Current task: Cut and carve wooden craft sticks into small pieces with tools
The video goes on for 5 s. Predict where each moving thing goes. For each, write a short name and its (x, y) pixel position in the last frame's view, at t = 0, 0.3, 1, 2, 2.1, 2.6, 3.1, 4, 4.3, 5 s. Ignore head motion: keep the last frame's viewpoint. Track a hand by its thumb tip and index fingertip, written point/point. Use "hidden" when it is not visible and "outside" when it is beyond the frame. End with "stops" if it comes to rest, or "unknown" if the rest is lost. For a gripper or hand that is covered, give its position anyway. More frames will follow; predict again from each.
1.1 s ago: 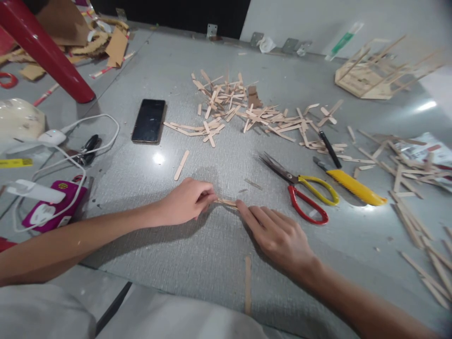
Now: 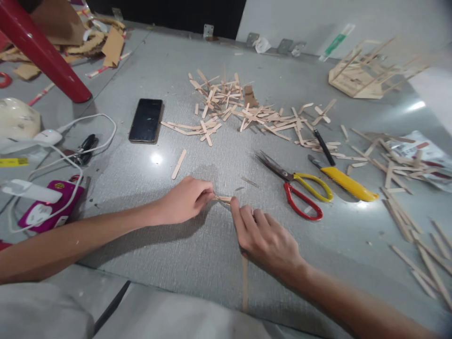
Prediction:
wooden craft stick: (222, 198) (221, 198) (222, 199) (223, 198) (223, 198) (223, 196) (223, 194) (224, 205) (225, 214) (226, 217)
small yellow craft knife: (230, 206) (231, 206) (231, 205) (231, 205) (230, 206) (229, 203) (229, 201) (236, 214) (235, 222) (236, 226)
left hand: (216, 195)/(205, 208) (214, 194)/(205, 207) (214, 195)/(205, 207) (215, 195)/(206, 208) (216, 195)/(205, 208) (216, 194)/(206, 207) (214, 195)/(205, 207) (224, 205)/(228, 202) (224, 211)/(231, 215) (226, 215)/(226, 219)
right hand: (243, 214)/(231, 199) (244, 214)/(234, 201) (247, 213)/(234, 201) (245, 213)/(235, 199) (243, 214)/(235, 200) (243, 214)/(234, 199) (244, 210)/(233, 199) (244, 217)/(236, 213) (243, 224)/(234, 218) (244, 227)/(235, 219)

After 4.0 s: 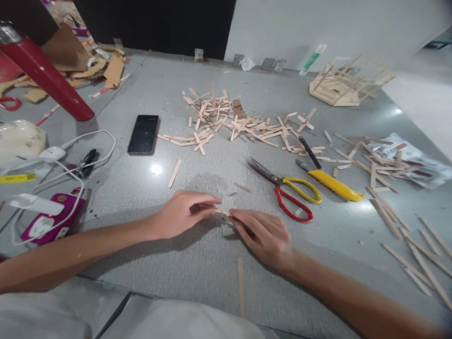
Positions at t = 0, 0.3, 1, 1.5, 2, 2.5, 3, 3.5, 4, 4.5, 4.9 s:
wooden craft stick: (218, 210) (219, 218) (220, 222) (219, 228) (218, 226) (218, 226) (213, 227) (217, 227) (209, 236) (209, 241) (209, 240)
small yellow craft knife: (229, 218) (229, 226) (229, 230) (225, 238) (224, 236) (226, 236) (229, 228) (227, 232) (230, 227) (231, 231) (229, 236)
left hand: (217, 211)/(222, 207) (217, 216)/(225, 219) (219, 219)/(220, 223) (218, 224)/(213, 230) (219, 220)/(212, 227) (220, 220)/(213, 227) (217, 222)/(219, 228) (216, 225)/(213, 230) (225, 227)/(219, 233) (225, 233)/(221, 239) (221, 236)/(214, 239)
right hand: (237, 221)/(228, 217) (236, 228)/(227, 222) (238, 231)/(228, 223) (235, 238)/(225, 230) (235, 236)/(224, 228) (235, 236)/(225, 227) (236, 228)/(227, 223) (237, 234)/(225, 227) (238, 226)/(228, 226) (235, 228)/(229, 231) (238, 235)/(229, 235)

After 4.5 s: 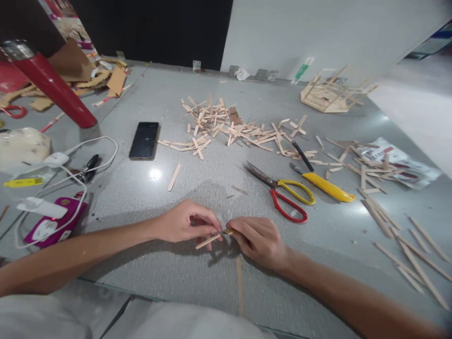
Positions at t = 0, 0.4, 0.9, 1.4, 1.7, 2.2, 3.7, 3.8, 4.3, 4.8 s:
wooden craft stick: (208, 241) (208, 241) (209, 237) (213, 222) (212, 220) (212, 224) (209, 240) (209, 241) (208, 228) (211, 226)
left hand: (223, 233)/(219, 239) (219, 237)/(213, 240) (214, 221)/(209, 229) (223, 217)/(229, 221) (222, 229)/(224, 224) (220, 221)/(221, 227) (223, 232)/(212, 241) (224, 233)/(212, 240) (223, 220)/(226, 230) (224, 220)/(222, 227)

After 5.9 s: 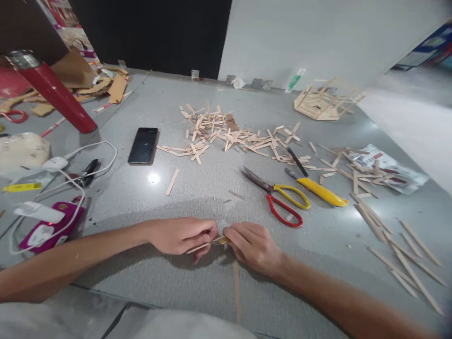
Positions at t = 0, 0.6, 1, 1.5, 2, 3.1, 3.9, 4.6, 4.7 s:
wooden craft stick: (203, 245) (215, 210) (215, 202) (213, 209) (209, 190) (214, 191) (211, 204) stops
small yellow craft knife: (223, 241) (229, 214) (234, 208) (227, 212) (243, 205) (228, 210) (219, 216) (215, 213) (216, 213)
left hand: (217, 238)/(205, 246) (210, 206)/(209, 216) (205, 196)/(204, 207) (207, 201)/(204, 214) (206, 200)/(203, 207) (213, 203)/(210, 205) (208, 199)/(209, 186) (200, 205)/(194, 217) (202, 206)/(194, 219)
right hand: (229, 237)/(227, 244) (230, 216)/(227, 217) (236, 214)/(228, 203) (231, 217)/(222, 205) (239, 211)/(232, 195) (227, 214)/(219, 201) (229, 225)/(213, 206) (233, 225)/(213, 208) (235, 227)/(215, 209)

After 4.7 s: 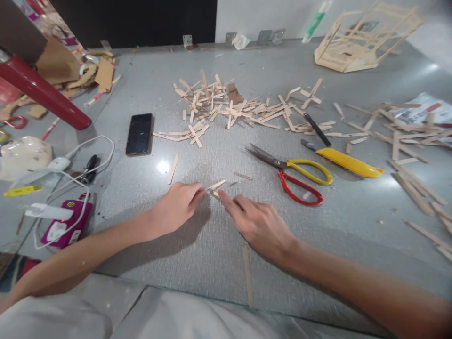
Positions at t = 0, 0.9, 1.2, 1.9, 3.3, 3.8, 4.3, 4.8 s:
small yellow craft knife: (221, 198) (220, 193) (221, 191) (229, 195) (230, 198) (226, 195) stops
right hand: (242, 210)/(219, 194) (236, 203)/(215, 188) (230, 196)/(214, 186) (241, 204)/(216, 187) (242, 203)/(220, 188) (237, 201)/(222, 187) stops

